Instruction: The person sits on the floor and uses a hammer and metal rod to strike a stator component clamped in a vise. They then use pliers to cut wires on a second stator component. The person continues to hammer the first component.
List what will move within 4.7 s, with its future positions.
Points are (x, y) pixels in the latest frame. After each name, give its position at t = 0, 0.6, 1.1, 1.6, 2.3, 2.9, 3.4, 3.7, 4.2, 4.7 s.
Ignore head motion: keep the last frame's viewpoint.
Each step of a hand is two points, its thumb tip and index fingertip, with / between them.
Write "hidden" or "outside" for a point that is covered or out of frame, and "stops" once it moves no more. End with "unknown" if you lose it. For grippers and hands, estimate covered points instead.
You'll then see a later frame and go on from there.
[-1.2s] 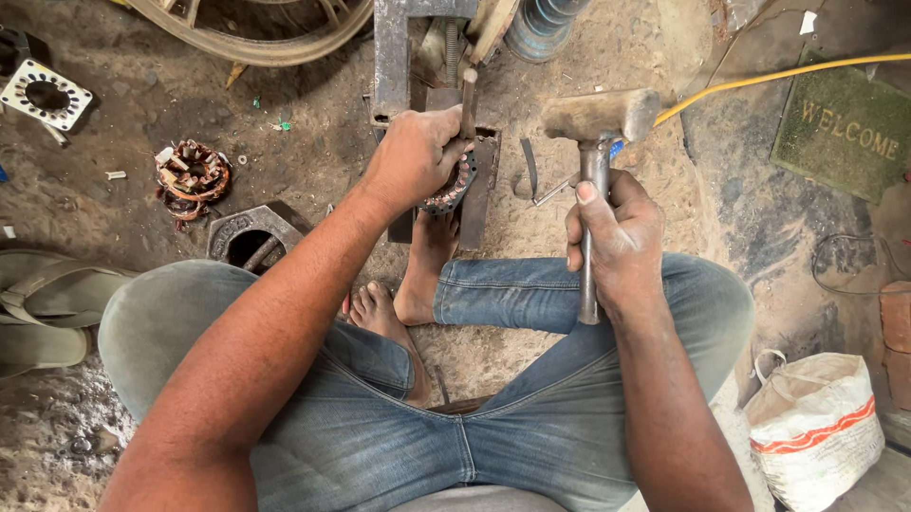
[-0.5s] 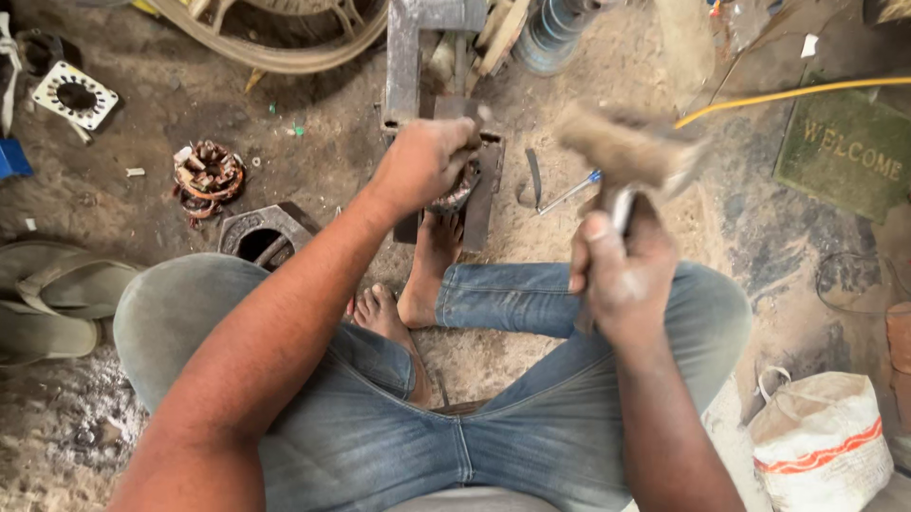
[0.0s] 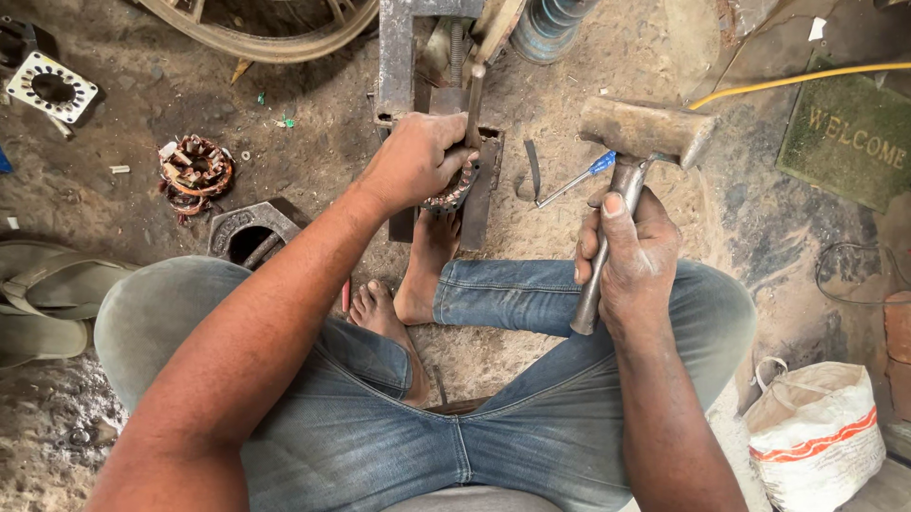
metal hammer: (631, 171) (675, 231) (625, 198) (632, 199) (635, 222) (694, 263) (592, 227) (633, 217) (614, 217) (668, 208)
metal rod: (474, 108) (500, 152) (483, 134) (490, 147) (442, 84) (502, 185) (496, 166) (443, 80) (425, 77) (479, 118)
left hand: (474, 154)/(465, 140) (473, 162)/(481, 148) (481, 154)/(468, 141) (482, 162)/(475, 161) (469, 136)/(466, 125) (476, 183)/(472, 179) (476, 177)/(479, 171) (462, 128)/(458, 117) (443, 123)/(439, 110) (446, 125)/(453, 115)
right hand: (611, 197)/(596, 207) (604, 255)/(606, 236) (608, 221)/(590, 230) (611, 227)/(601, 227) (612, 245)/(595, 255) (635, 281)/(631, 264) (570, 259)/(569, 262) (614, 238)/(598, 249) (596, 241)/(582, 252) (633, 239)/(623, 241)

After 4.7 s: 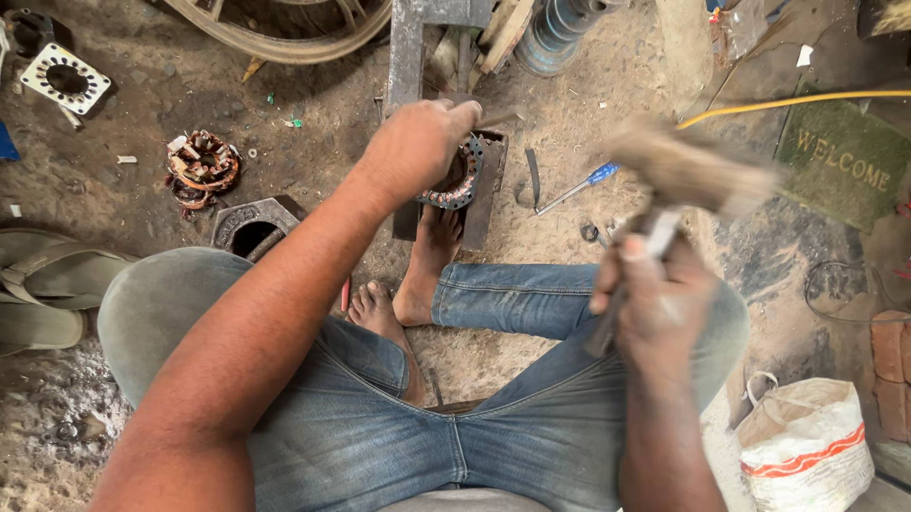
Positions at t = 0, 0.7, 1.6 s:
metal hammer: (669, 208) (604, 173) (618, 177)
metal rod: (487, 122) (423, 52) (461, 133)
left hand: (455, 127)/(461, 119) (435, 101)/(428, 92) (424, 136)/(430, 123)
right hand: (635, 237)/(624, 240) (583, 202)/(572, 221) (593, 200)/(583, 217)

